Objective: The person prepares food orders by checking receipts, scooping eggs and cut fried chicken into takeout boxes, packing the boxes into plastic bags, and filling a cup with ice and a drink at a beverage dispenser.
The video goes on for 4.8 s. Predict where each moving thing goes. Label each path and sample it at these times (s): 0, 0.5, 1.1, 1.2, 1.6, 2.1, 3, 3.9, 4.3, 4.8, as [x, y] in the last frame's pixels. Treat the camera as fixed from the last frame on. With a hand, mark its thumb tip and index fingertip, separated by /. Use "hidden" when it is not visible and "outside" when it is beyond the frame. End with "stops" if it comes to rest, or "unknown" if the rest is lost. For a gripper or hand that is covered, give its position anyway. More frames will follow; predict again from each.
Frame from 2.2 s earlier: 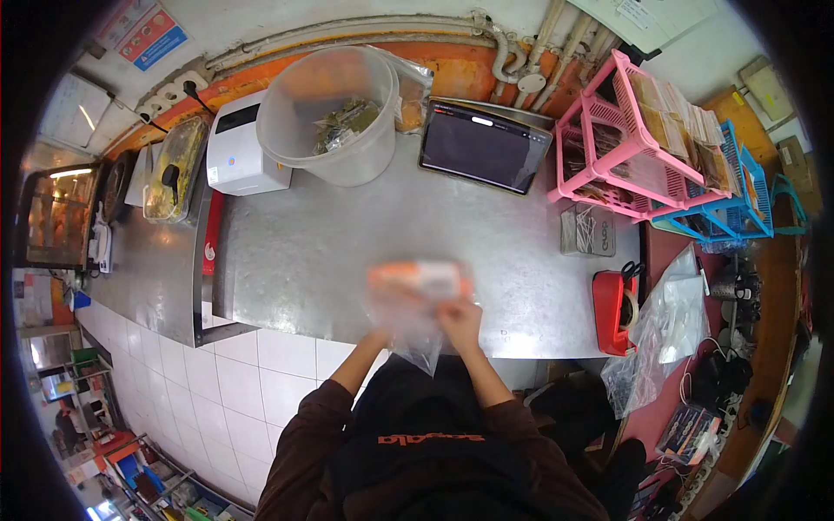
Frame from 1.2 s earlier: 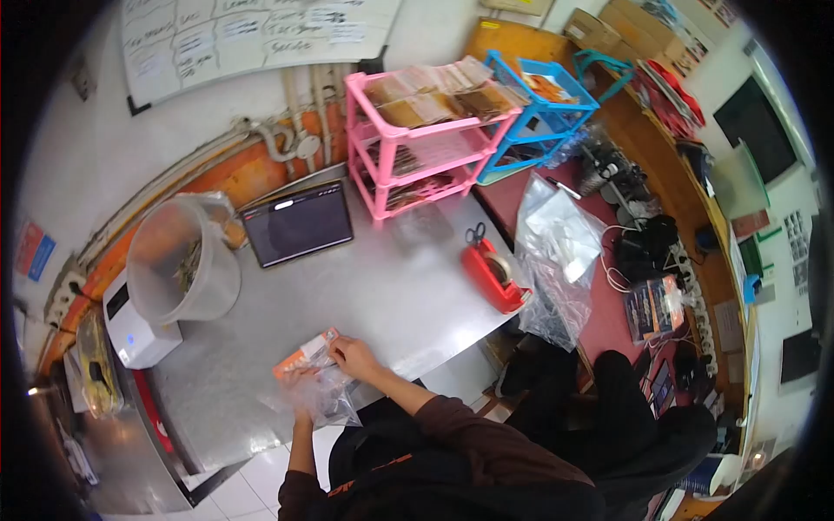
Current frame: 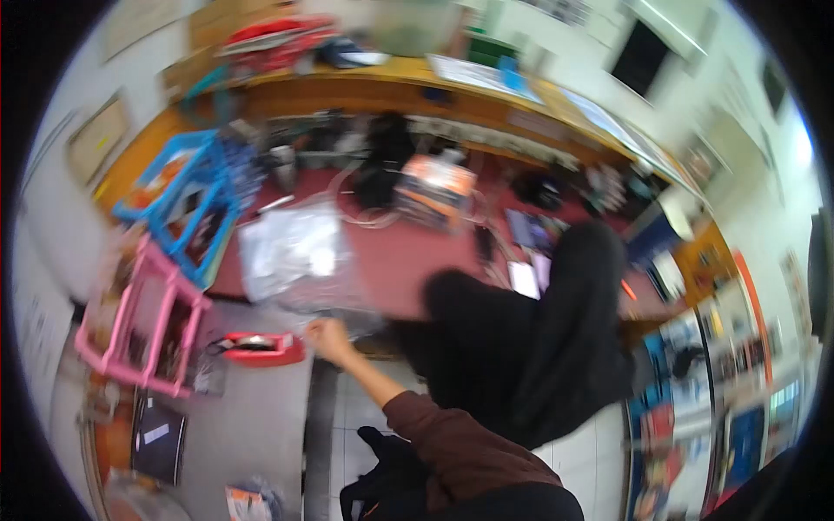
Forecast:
orange takeout box in clear plastic bag: [252, 504] [446, 493] [609, 420] [618, 379] [634, 339] [651, 279] [640, 277] [629, 279] hidden hidden
white paper receipt: hidden hidden [647, 168] [647, 168] [647, 168] [649, 169] [639, 282] [628, 292] hidden hidden
left hand: [245, 492]/[228, 498] [454, 460]/[440, 447] [642, 405]/[637, 398] [650, 385]/[645, 379] unknown
right hand: [311, 331]/[309, 330] [523, 495]/[520, 497] [619, 492]/[615, 493] [626, 484]/[623, 485] unknown

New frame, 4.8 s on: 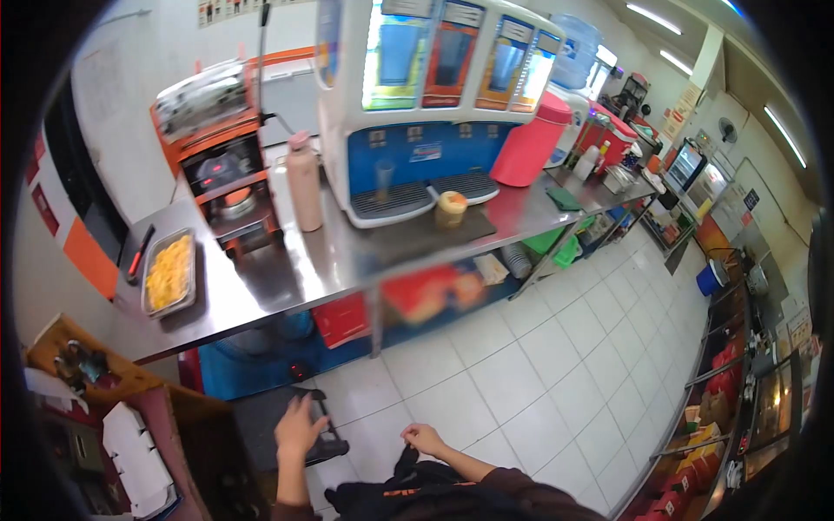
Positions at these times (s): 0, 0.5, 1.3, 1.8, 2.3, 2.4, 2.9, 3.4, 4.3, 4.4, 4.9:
clear glass jar: [448, 215] [448, 215] [448, 215] [460, 202] [464, 200] [465, 199] [520, 173] [514, 172] [517, 166] stops
round wooden jar lid: [452, 201] [462, 202] [478, 218] stops
round red ice bucket lid: [554, 109] [554, 109] [541, 97] [558, 11] hidden hidden hidden hidden hidden hidden hidden
metal ice scoop: hidden hidden hidden hidden [526, 123] [526, 123] [517, 131] [521, 109] [504, 134] [503, 133] [527, 142]
left hand: [327, 426]/[308, 401] [472, 206]/[469, 184] [475, 212]/[471, 213] [470, 206]/[454, 203] unknown
right hand: [401, 437]/[400, 438] [528, 236]/[525, 237] [538, 83]/[537, 77] outside unknown

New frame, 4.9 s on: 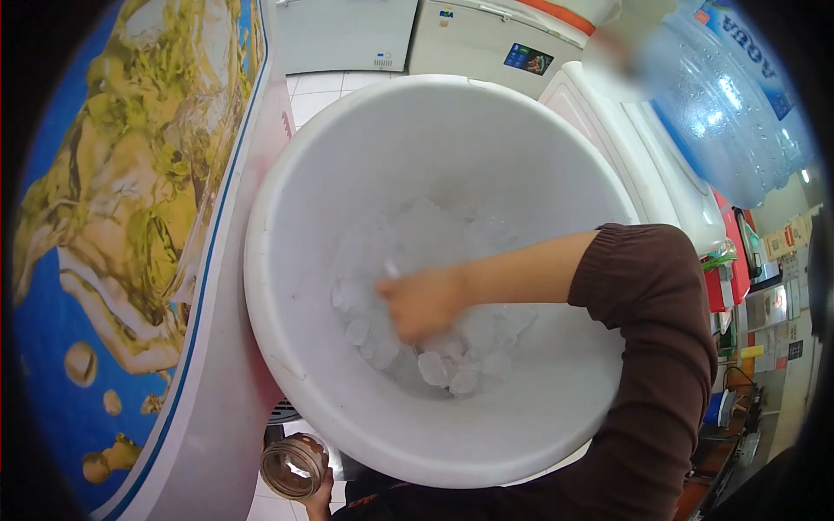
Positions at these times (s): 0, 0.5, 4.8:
clear glass jar: [293, 468] [326, 517] hidden
metal ice scoop: [427, 352] [515, 359] [460, 387]
left hand: [337, 468]/[280, 454] [347, 506]/[260, 473] unknown
right hand: [421, 339]/[427, 335] [527, 324]/[531, 318] [408, 363]/[398, 341]

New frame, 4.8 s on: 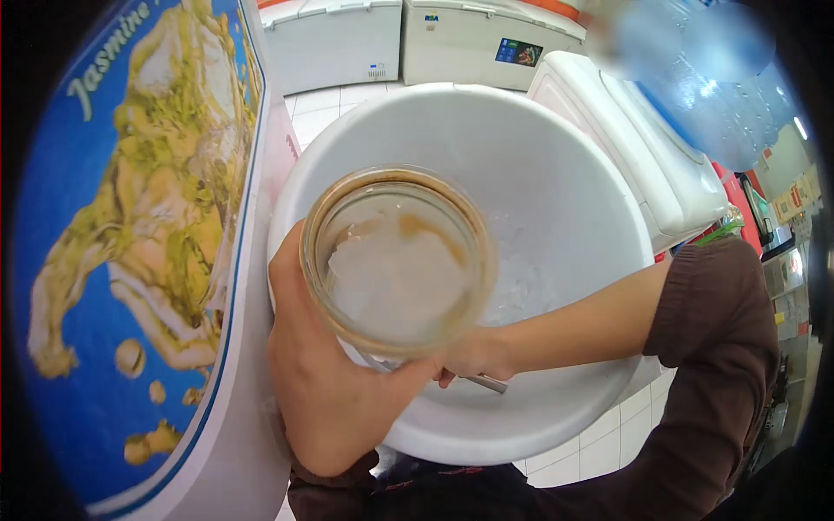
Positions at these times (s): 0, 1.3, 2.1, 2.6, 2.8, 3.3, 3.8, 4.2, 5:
clear glass jar: hidden [428, 322] [404, 399] [444, 330] [428, 379] [448, 336] outside outside [648, 280]
round red ice bucket lid: hidden hidden hidden hidden hidden hidden hidden [504, 186] [485, 228]
metal ice scoop: [480, 379] [501, 163] hidden hidden hidden hidden hidden hidden hidden
right hand: [427, 359]/[416, 340] [622, 128]/[591, 103] unknown

